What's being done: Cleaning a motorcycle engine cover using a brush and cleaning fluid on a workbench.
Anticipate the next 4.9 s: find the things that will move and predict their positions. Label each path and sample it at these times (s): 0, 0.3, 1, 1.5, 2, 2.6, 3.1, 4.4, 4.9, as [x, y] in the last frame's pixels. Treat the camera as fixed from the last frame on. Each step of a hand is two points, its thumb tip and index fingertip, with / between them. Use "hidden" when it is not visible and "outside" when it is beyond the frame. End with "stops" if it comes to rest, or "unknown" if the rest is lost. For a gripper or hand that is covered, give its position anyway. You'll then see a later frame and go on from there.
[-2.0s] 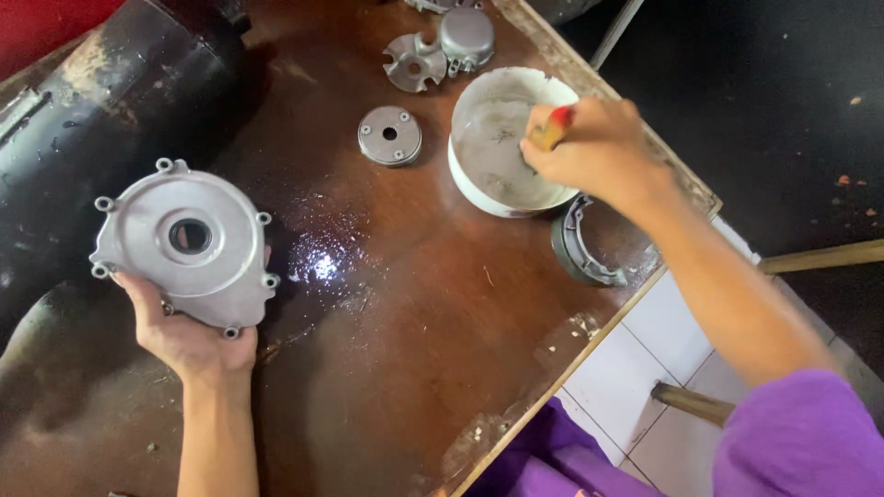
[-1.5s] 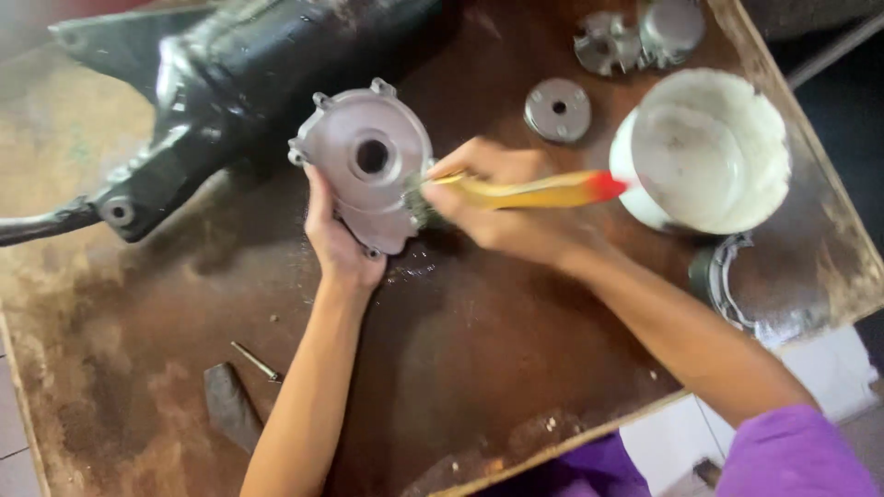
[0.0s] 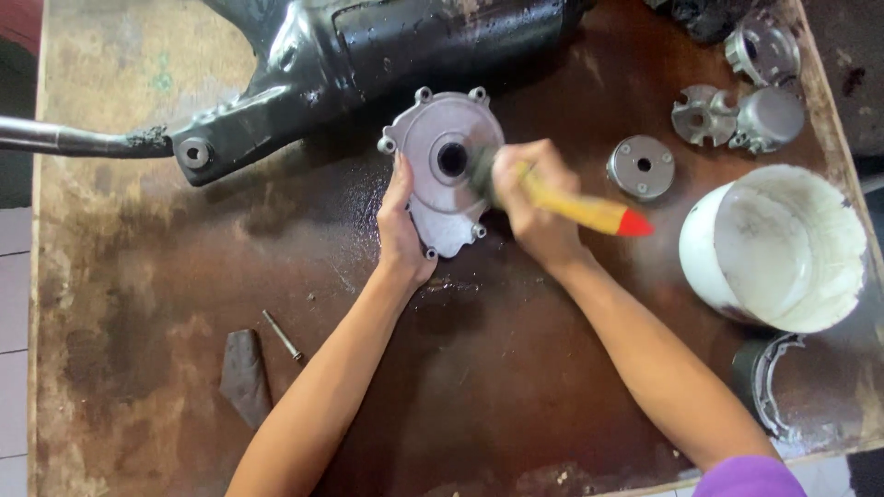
yellow paintbrush with red tip: [550, 197] [537, 213] [564, 185] [546, 189] [544, 189] [553, 189] [545, 199] [536, 204] [541, 205]
right hand: [498, 173]/[497, 176] [490, 188]/[491, 190] [501, 168]/[501, 172] [494, 177]/[499, 179] [486, 182]/[489, 183] [488, 174]/[493, 180] [488, 189]/[501, 181] [488, 184]/[493, 184] [493, 179]/[497, 180]

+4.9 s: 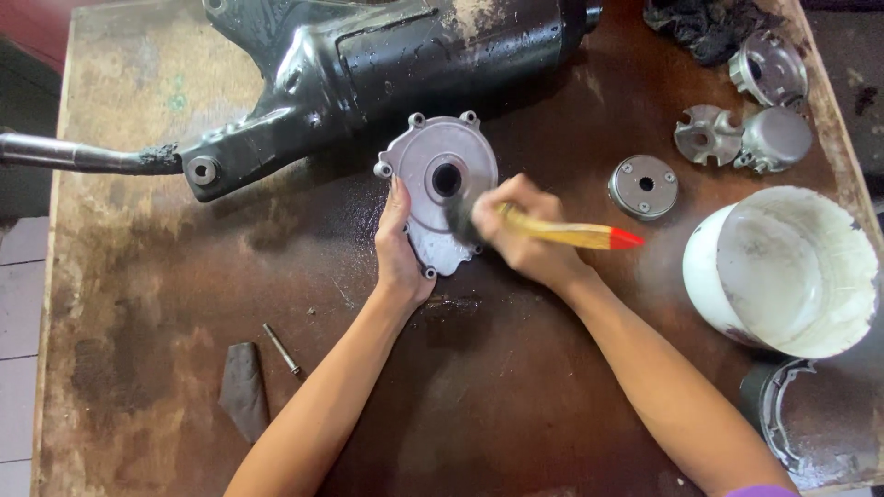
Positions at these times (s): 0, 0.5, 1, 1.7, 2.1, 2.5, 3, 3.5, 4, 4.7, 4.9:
yellow paintbrush with red tip: [536, 228] [547, 215] [555, 217] [528, 233] [541, 229] [528, 238] [526, 237] [510, 196] [505, 177] [529, 204] [537, 235]
left hand: [391, 179]/[426, 159] [392, 179]/[427, 161] [394, 180]/[430, 161] [393, 180]/[426, 159] [396, 182]/[427, 158] [395, 180]/[431, 157] [393, 178]/[435, 160] [401, 182]/[455, 170] [381, 181]/[460, 166] [382, 178]/[443, 157] [387, 178]/[450, 161]
right hand: [488, 202]/[493, 203] [493, 192]/[496, 192] [493, 192]/[496, 192] [478, 213]/[491, 210] [484, 205]/[494, 204] [476, 213]/[488, 197] [475, 209]/[483, 200] [442, 181]/[444, 168] [433, 160]/[433, 151] [471, 196]/[473, 185] [485, 209]/[484, 204]

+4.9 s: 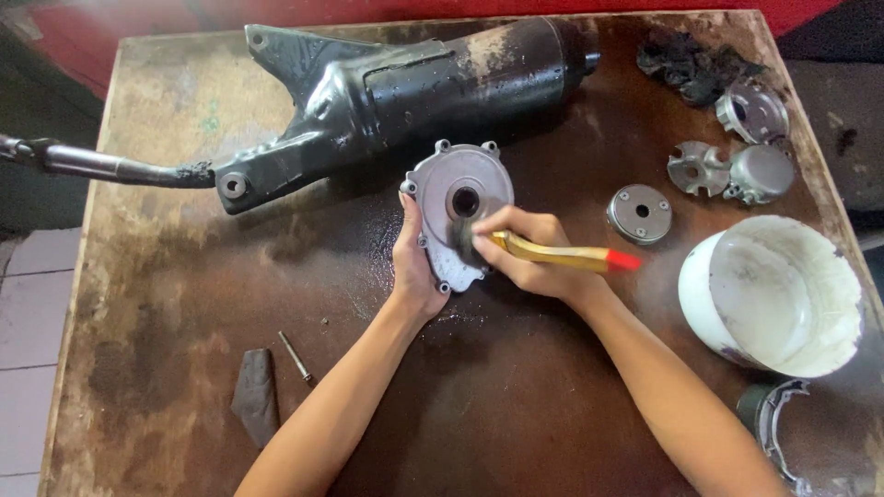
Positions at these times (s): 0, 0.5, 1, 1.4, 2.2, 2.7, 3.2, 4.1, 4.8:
yellow paintbrush with red tip: [536, 251] [538, 252] [544, 245] [563, 229] [564, 227] [562, 224] [550, 236] [549, 234] [535, 250]
right hand: [489, 227]/[488, 222] [493, 229]/[495, 221] [499, 224]/[501, 218] [502, 216]/[504, 213] [501, 218]/[503, 216] [502, 215]/[502, 214] [497, 227]/[498, 225] [489, 224]/[490, 222] [482, 243]/[481, 242]

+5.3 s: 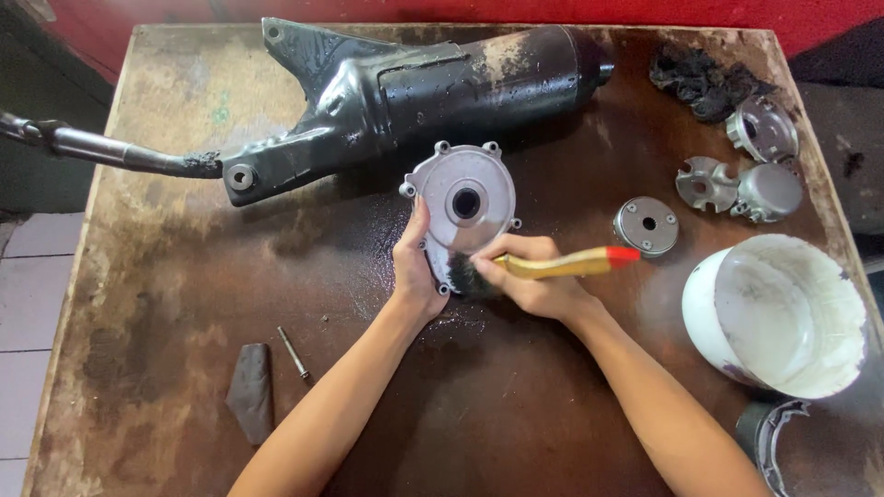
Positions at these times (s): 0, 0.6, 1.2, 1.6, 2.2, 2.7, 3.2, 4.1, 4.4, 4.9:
silver engine cover: [460, 214] [462, 212] [458, 211] [454, 213] [461, 215] [458, 209] [458, 207] [467, 214] [473, 217] [475, 223]
yellow paintbrush with red tip: [536, 268] [553, 250] [567, 235] [530, 271] [536, 270] [536, 261] [548, 230] [549, 209] [541, 204] [540, 213]
left hand: [416, 197]/[453, 183] [418, 199]/[451, 180] [415, 197]/[453, 185] [413, 196]/[445, 181] [418, 199]/[450, 181] [414, 196]/[455, 184] [416, 199]/[455, 189] [421, 198]/[456, 184] [431, 201]/[467, 193] [439, 201]/[480, 204]
right hand: [489, 251]/[485, 253] [496, 236]/[506, 233] [507, 215]/[512, 215] [482, 253]/[489, 248] [483, 254]/[488, 247] [481, 240]/[485, 227] [506, 232]/[494, 199] [520, 209]/[529, 180] [518, 207]/[528, 167] [509, 213]/[517, 172]

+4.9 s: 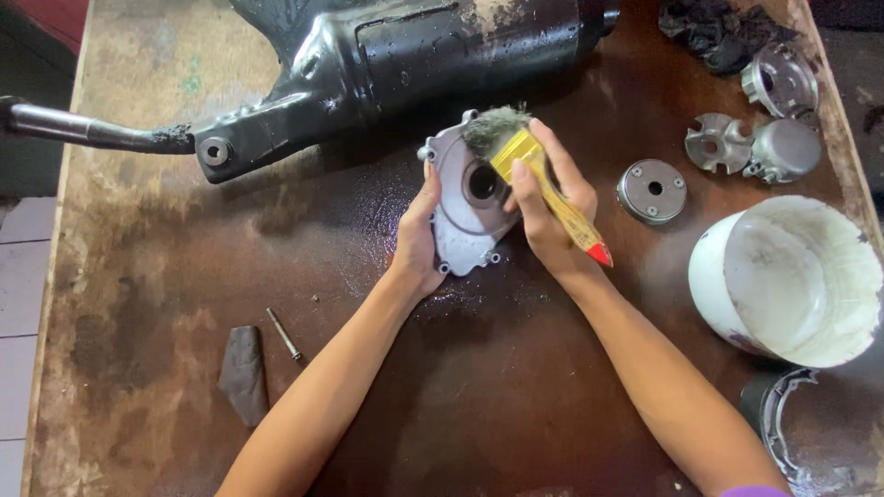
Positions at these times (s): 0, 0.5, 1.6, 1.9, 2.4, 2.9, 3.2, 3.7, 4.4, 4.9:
silver engine cover: [470, 192] [456, 184] [445, 180] [443, 179] [443, 180] [443, 179] [445, 180] [447, 181] [453, 182] [460, 186]
yellow paintbrush with red tip: [539, 179] [530, 203] [568, 196] [564, 209] [565, 199] [561, 201] [557, 200] [539, 207] [545, 204] [537, 180]
left hand: [430, 169]/[475, 172] [394, 161]/[455, 155] [380, 170]/[430, 149] [376, 169]/[429, 148] [374, 169]/[427, 148] [374, 167]/[426, 144] [374, 167]/[428, 147] [377, 166]/[437, 148] [384, 168]/[442, 152] [396, 167]/[452, 153]
right hand: [505, 180]/[514, 134] [502, 196]/[500, 155] [533, 180]/[525, 170] [539, 190]/[532, 187] [535, 178]/[534, 164] [534, 178]/[528, 172] [524, 182]/[521, 175] [504, 201]/[514, 173] [515, 187]/[515, 163] [505, 177]/[511, 143]

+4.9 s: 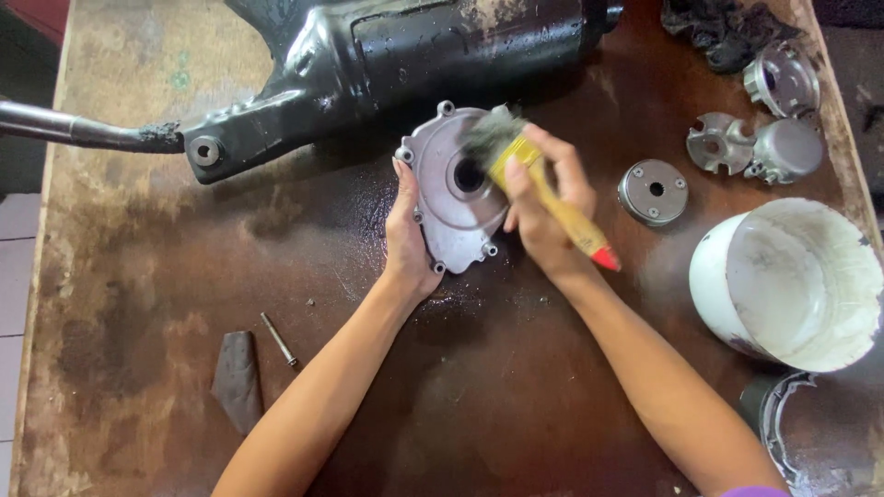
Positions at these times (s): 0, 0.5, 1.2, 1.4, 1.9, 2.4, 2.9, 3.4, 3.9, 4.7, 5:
silver engine cover: [460, 185] [461, 191] [446, 181] [441, 182] [441, 180] [443, 180] [450, 183] [448, 180] [457, 176] [452, 175] [449, 183]
yellow paintbrush with red tip: [539, 179] [527, 192] [550, 215] [539, 224] [552, 214] [536, 220] [552, 208] [555, 204] [875, 300] [601, 213] [533, 217]
left hand: [395, 166]/[452, 151] [403, 170]/[460, 162] [375, 165]/[429, 144] [373, 166]/[424, 144] [373, 169]/[423, 146] [375, 167]/[429, 146] [387, 169]/[442, 151] [381, 165]/[433, 146] [389, 153]/[457, 117] [387, 155]/[434, 141] [392, 165]/[444, 151]
right hand: [506, 177]/[512, 142] [490, 185]/[499, 149] [514, 197]/[509, 189] [514, 195]/[513, 187] [520, 192]/[518, 180] [500, 206]/[500, 185] [518, 191]/[508, 175] [521, 185]/[511, 173] [784, 259]/[795, 249] [543, 190]/[541, 179] [499, 189]/[497, 189]

